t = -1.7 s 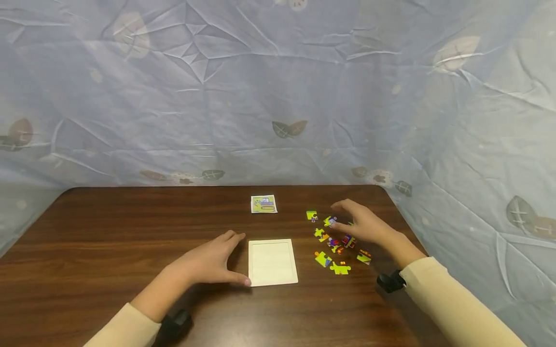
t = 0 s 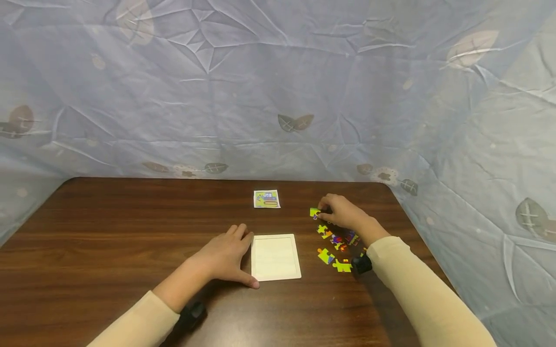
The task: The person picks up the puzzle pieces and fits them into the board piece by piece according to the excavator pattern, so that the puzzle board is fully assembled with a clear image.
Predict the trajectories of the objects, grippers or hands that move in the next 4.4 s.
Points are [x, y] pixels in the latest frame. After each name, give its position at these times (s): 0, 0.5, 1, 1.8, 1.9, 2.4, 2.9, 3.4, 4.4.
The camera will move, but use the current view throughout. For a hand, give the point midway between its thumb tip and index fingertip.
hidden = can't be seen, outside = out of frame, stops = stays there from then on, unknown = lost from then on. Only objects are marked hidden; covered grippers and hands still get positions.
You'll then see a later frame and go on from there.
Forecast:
green corner puzzle piece with purple tab: [314, 212] [307, 214] [269, 235] [259, 245] stops
right hand: [318, 214] [309, 217] [276, 234] [266, 246] [265, 246] [266, 247] [265, 247] [267, 244] [332, 218]

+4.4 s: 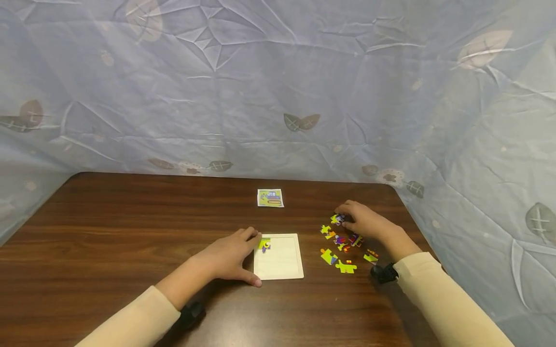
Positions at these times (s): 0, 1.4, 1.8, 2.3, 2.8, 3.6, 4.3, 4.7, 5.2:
green puzzle piece with blue cab window: [337, 220] [309, 228] [284, 242] [274, 242] stops
right hand: [336, 218] [313, 231] [289, 244] [278, 245] [278, 246] [278, 247] [296, 232] [340, 223] [361, 227]

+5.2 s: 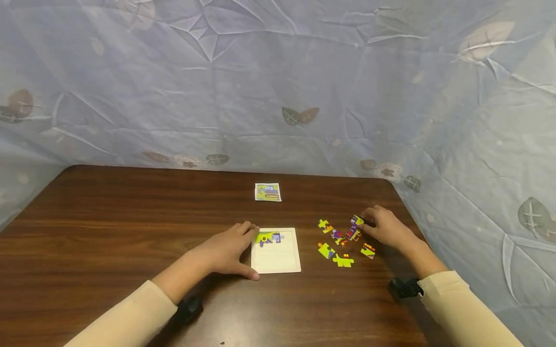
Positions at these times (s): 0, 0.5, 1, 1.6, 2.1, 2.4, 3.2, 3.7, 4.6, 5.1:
green corner puzzle piece with purple cab edge: [357, 222] [357, 222] [358, 218] [312, 227] [289, 238] stops
right hand: [357, 222] [359, 224] [360, 221] [316, 229] [292, 239] [289, 238] [288, 240] [288, 241] [290, 240] [316, 227]

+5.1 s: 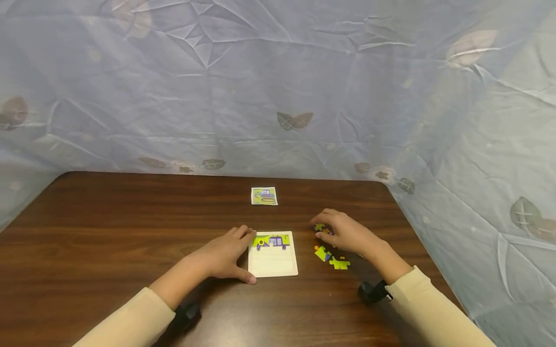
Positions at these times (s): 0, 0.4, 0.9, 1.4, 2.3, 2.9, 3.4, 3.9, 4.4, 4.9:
green puzzle piece with orange corner: [321, 228] [321, 228] [321, 228] [320, 228] [315, 231] [314, 231] [312, 231] [310, 231] [282, 244] [264, 254]
right hand: [312, 230] [324, 230] [322, 229] [320, 232] [318, 230] [314, 229] [313, 232] [312, 234] [285, 245] [268, 259]

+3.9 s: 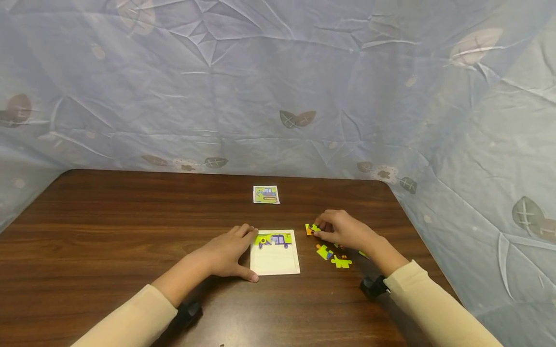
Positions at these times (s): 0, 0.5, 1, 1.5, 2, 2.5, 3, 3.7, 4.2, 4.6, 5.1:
green puzzle piece with orange corner: [312, 229] [284, 242] [266, 252] [260, 250] stops
right hand: [314, 233] [287, 244] [270, 257] [264, 255] [263, 255] [263, 256] [264, 257] [264, 257] [278, 242] [326, 234] [339, 240]

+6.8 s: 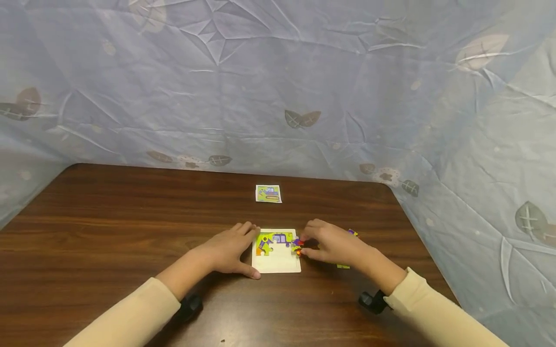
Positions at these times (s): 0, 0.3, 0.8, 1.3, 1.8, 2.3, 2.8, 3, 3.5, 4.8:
purple and red puzzle piece with orange tab: [297, 247] [284, 249] [276, 249] stops
purple, red and green striped puzzle piece: [353, 232] [353, 232] [353, 232] [353, 232] [353, 232] [353, 234] [352, 235] [351, 234] [350, 234] [335, 235]
right hand: [301, 248] [286, 249] [279, 250] [279, 254] [278, 254] [325, 236] [352, 235] [351, 235] [350, 236] [338, 238]

